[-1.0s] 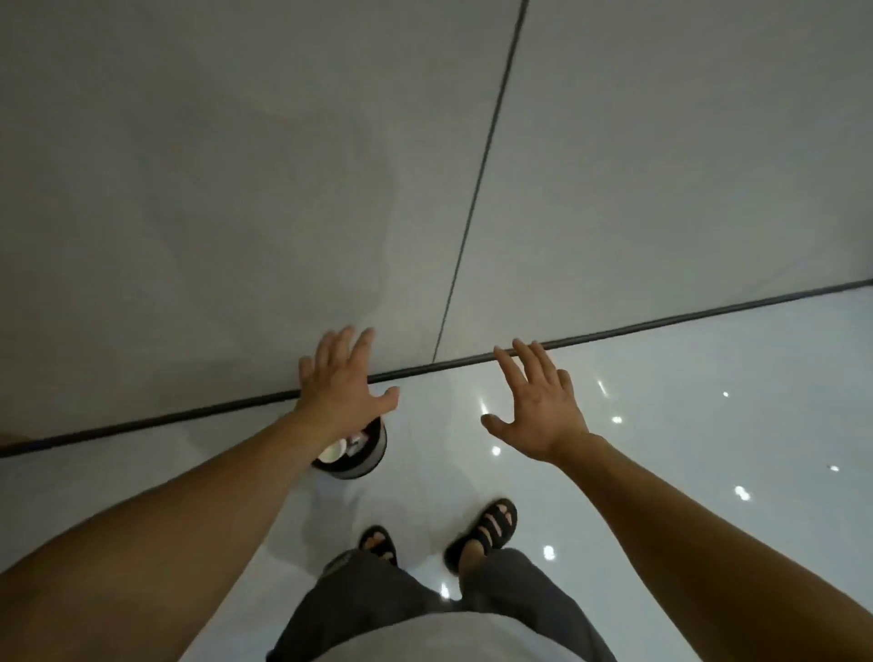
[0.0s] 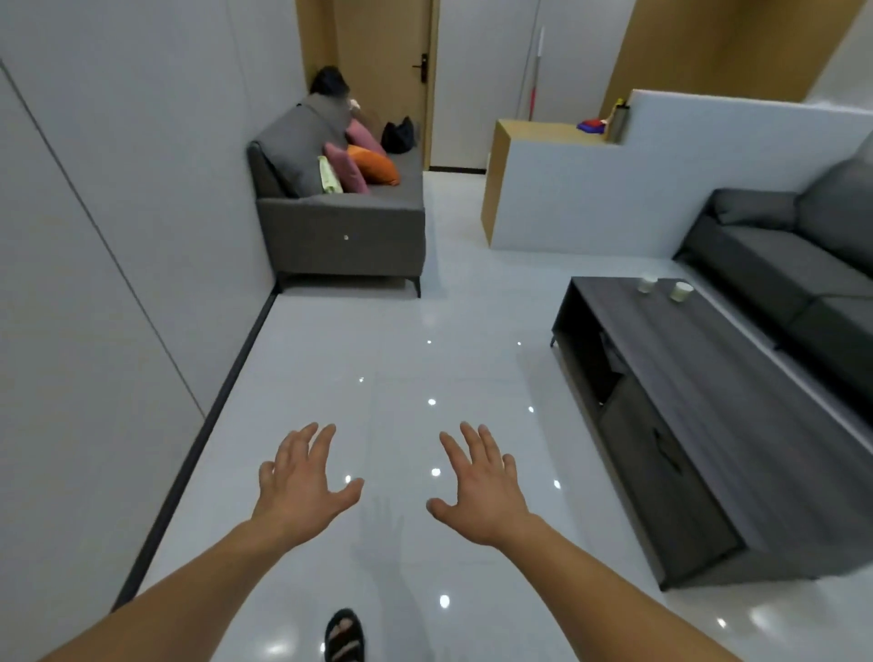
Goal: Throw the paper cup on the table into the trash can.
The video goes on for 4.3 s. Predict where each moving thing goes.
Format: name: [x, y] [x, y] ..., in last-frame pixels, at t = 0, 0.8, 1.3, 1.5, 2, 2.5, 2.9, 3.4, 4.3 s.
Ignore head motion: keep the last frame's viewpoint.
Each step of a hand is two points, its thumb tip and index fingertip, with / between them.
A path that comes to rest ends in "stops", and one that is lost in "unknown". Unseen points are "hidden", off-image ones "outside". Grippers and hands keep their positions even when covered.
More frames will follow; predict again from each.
white and blue paper cup: [647, 284] [647, 284] [647, 284] [647, 284] [647, 284] [647, 284] [647, 284] [640, 276] [618, 251]
white and green paper cup: [681, 292] [681, 292] [681, 292] [681, 292] [681, 292] [681, 292] [681, 292] [681, 292] [657, 288]
left hand: [360, 471]/[327, 418] [501, 293]/[491, 267] [547, 253]/[539, 233] [563, 239]/[557, 222] [606, 221]/[605, 207] [616, 222]/[616, 213] [620, 236]/[622, 230] [624, 263]/[627, 258] [622, 253]/[620, 247]
right hand: [429, 496]/[446, 428] [541, 326]/[564, 301] [583, 274]/[602, 257] [596, 258]/[615, 245] [629, 243]/[648, 235] [642, 239]/[658, 235] [644, 255]/[661, 257] [636, 272]/[650, 275] [652, 286]/[662, 288]

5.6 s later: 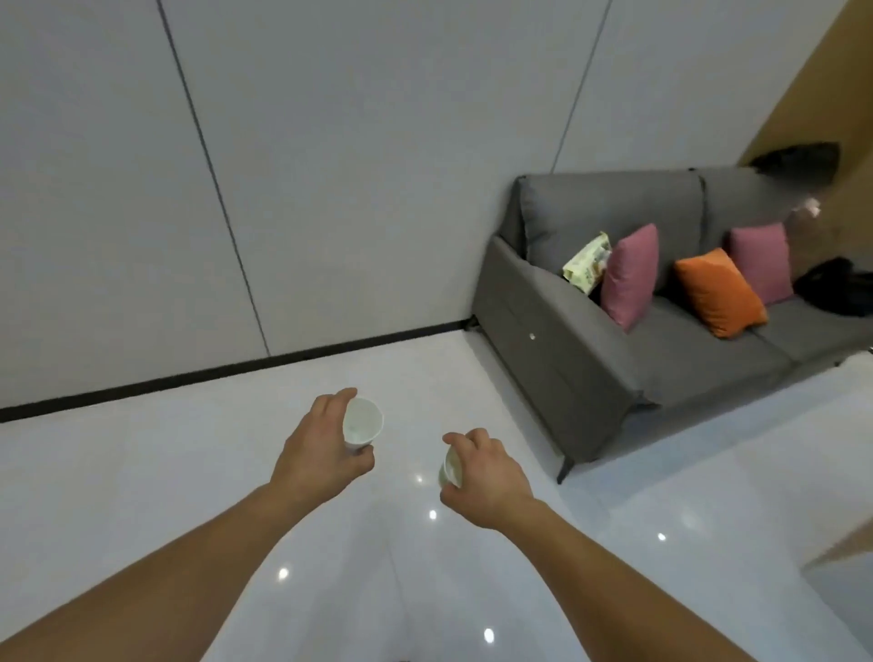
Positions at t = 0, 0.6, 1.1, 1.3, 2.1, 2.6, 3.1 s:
white and blue paper cup: [360, 423] outside outside outside outside outside outside
white and green paper cup: [452, 467] outside outside outside outside outside outside
left hand: [371, 446]/[352, 388] outside outside outside outside outside outside
right hand: [442, 485]/[445, 431] outside outside outside outside outside outside

